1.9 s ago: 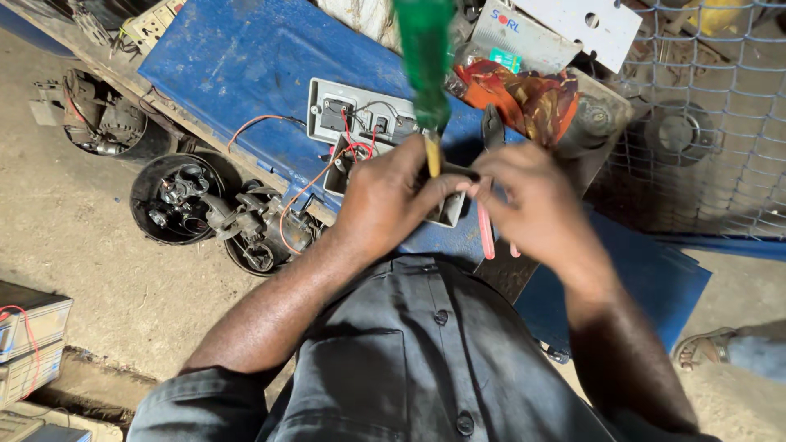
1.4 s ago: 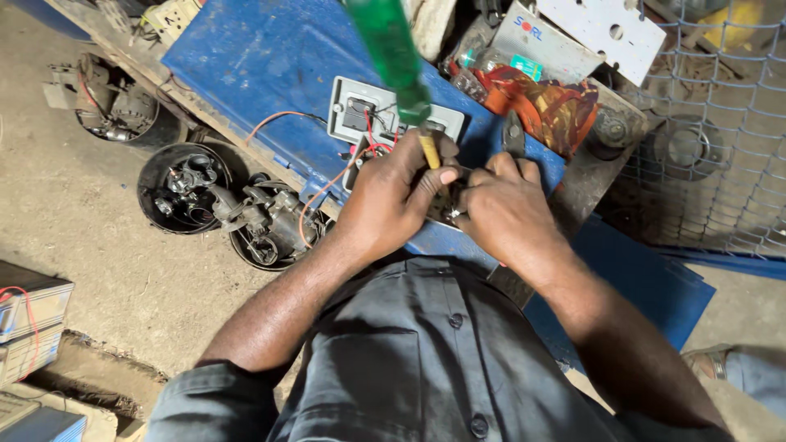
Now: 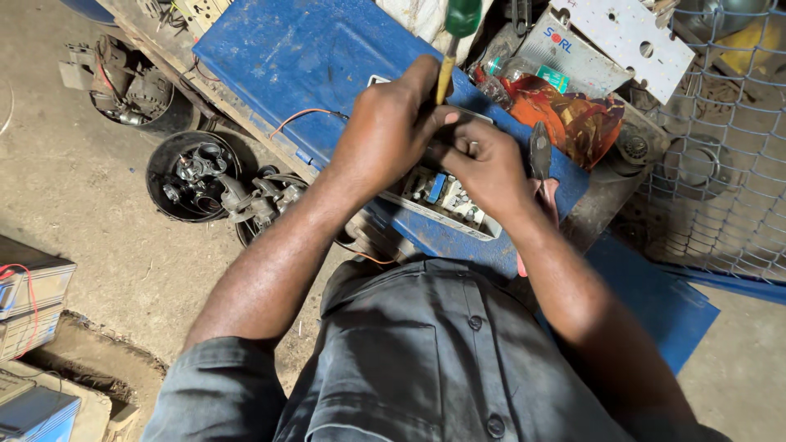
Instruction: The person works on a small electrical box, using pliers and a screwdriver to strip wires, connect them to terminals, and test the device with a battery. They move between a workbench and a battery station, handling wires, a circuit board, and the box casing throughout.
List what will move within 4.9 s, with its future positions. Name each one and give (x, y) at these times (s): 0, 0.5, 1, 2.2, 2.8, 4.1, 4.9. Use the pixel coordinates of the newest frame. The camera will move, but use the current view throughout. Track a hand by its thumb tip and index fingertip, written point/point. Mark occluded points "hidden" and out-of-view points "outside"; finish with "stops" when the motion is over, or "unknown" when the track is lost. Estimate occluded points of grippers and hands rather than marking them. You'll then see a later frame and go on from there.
green-handled screwdriver with yellow shaft: (448, 61) (459, 52) (455, 52) (307, 48) stops
grey plastic box casing: (445, 199) (445, 199) (445, 199) (445, 199) (445, 199) (453, 174) (448, 181)
green and cream circuit board: (448, 196) (448, 196) (448, 196) (417, 179) (403, 173) (413, 160) (420, 165)
grey box lid with switches: (427, 117) (427, 117) (427, 117) (427, 117) (427, 117) (402, 94) (423, 104)
left hand: (454, 113)/(429, 86) (454, 101)/(452, 53) (469, 90)/(454, 52) (322, 20)/(284, 11) (355, 86)/(352, 44) (339, 87)/(328, 55) (370, 141)/(381, 126)
right hand: (439, 154)/(438, 138) (432, 140)/(437, 128) (438, 142)/(445, 134) (442, 166)/(444, 173) (430, 169)/(432, 177) (423, 150)/(425, 152) (425, 157)/(430, 154)

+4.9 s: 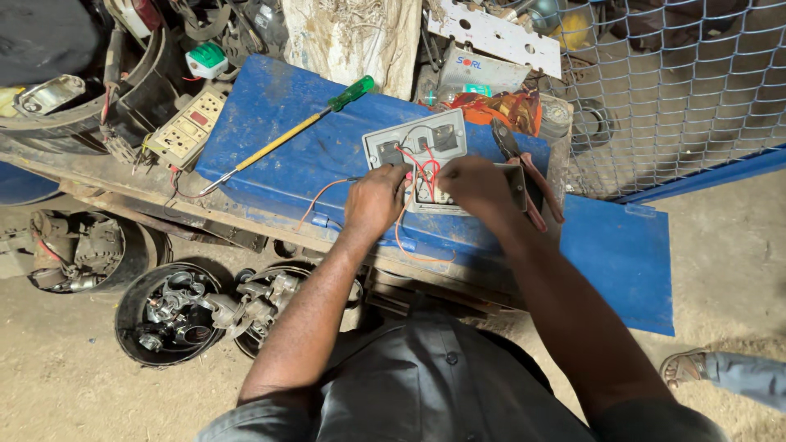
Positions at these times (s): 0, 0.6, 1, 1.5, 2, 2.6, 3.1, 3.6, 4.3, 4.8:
grey plastic box casing: (467, 190) (466, 190) (465, 201) (470, 200) (469, 182) (478, 185) (478, 174) (465, 217) (459, 213) (456, 215)
green and cream circuit board: (438, 188) (469, 191) (471, 202) (476, 199) hidden hidden hidden (494, 171) (488, 172) (485, 166)
left hand: (403, 182)/(407, 167) (405, 183)/(409, 167) (401, 169)/(396, 160) (392, 200)/(399, 164) (445, 190)/(421, 138) (441, 161)/(422, 141) (430, 173)/(412, 153) (433, 229)/(407, 207) (433, 209)/(406, 208) (430, 221)/(401, 213)
right hand: (442, 179)/(442, 177) (497, 153)/(497, 145) (484, 174)/(487, 168) (515, 239)/(509, 177) (517, 181)/(490, 184) (541, 170)/(489, 197) (516, 201)/(526, 157) (537, 234)/(514, 217) (512, 198)/(509, 149) (506, 189)/(512, 135)

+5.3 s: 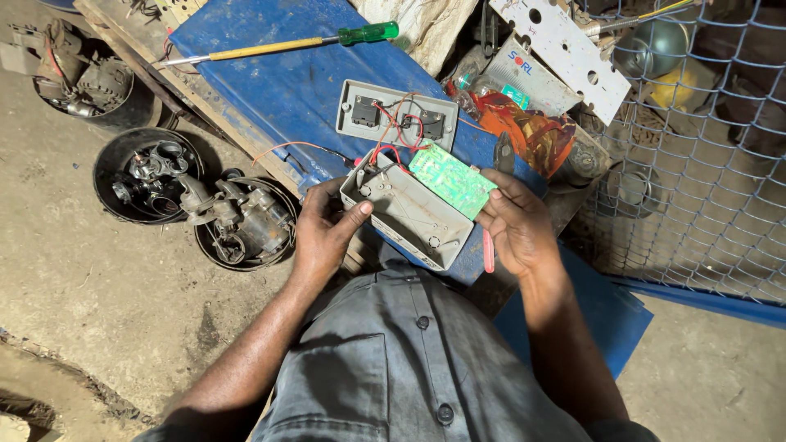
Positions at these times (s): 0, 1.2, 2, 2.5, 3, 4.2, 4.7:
grey plastic box casing: (408, 212) (424, 209) (420, 205) (420, 205) (430, 217) (433, 209) (445, 204)
green and cream circuit board: (452, 180) (450, 175) (456, 180) (456, 179) (457, 180) (485, 175) (482, 180)
left hand: (369, 207)/(350, 184) (395, 201)/(362, 163) (457, 214)/(488, 173) (444, 223)/(466, 191) (403, 195)/(412, 163) (386, 164)/(387, 145) (384, 177)/(411, 143)
right hand: (492, 194)/(485, 175) (494, 189)/(490, 164) (498, 188)/(499, 168) (500, 187)/(498, 166) (502, 185)/(500, 167) (533, 186)/(535, 164) (528, 193)/(530, 171)

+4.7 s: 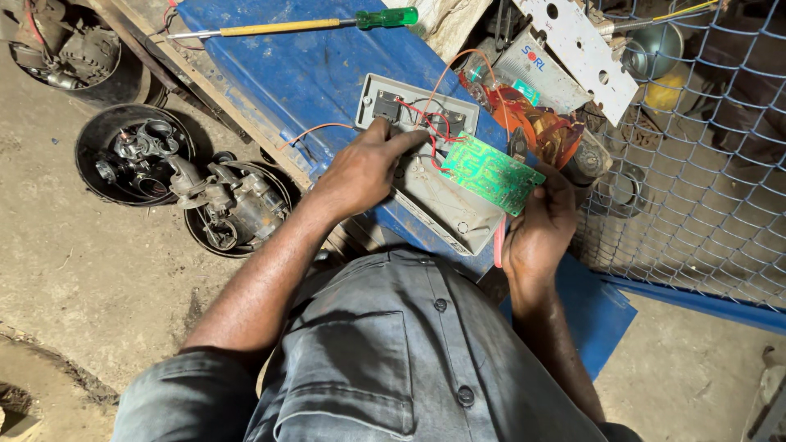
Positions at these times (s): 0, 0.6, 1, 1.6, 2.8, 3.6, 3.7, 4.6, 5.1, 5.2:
green and cream circuit board: (491, 174) (493, 176) (491, 174) (486, 178) (450, 186) (459, 188) (460, 188) (459, 188) (473, 178) (472, 178)
left hand: (392, 168)/(421, 134) (393, 170)/(431, 132) (393, 172)/(428, 144) (442, 148)/(440, 131) (415, 156)/(427, 134) (420, 157)/(433, 148) (421, 157)/(433, 148) (418, 159)/(431, 150) (426, 157)/(431, 155) (426, 156)/(431, 154)
right hand: (534, 190)/(538, 167) (533, 189)/(538, 168) (533, 188)/(539, 167) (527, 195)/(528, 177) (448, 239)/(484, 190) (457, 234)/(493, 187) (458, 232)/(493, 187) (455, 233)/(492, 189) (493, 210)/(502, 185) (497, 208)/(501, 184)

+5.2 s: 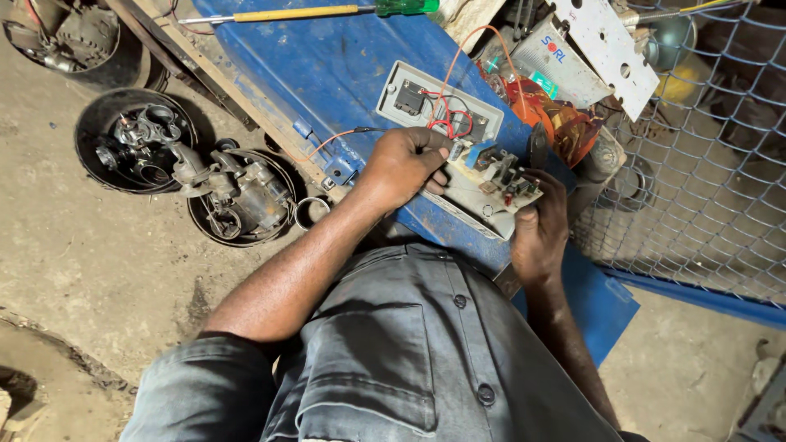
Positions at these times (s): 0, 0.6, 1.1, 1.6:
green and cream circuit board: (494, 174) (494, 170) (468, 175) (458, 178)
left hand: (445, 151)/(449, 149) (444, 159)/(449, 150) (429, 158)/(437, 148) (404, 150)/(411, 127)
right hand: (523, 207)/(523, 181) (532, 198)/(523, 173) (491, 216)/(513, 184) (484, 224)/(519, 204)

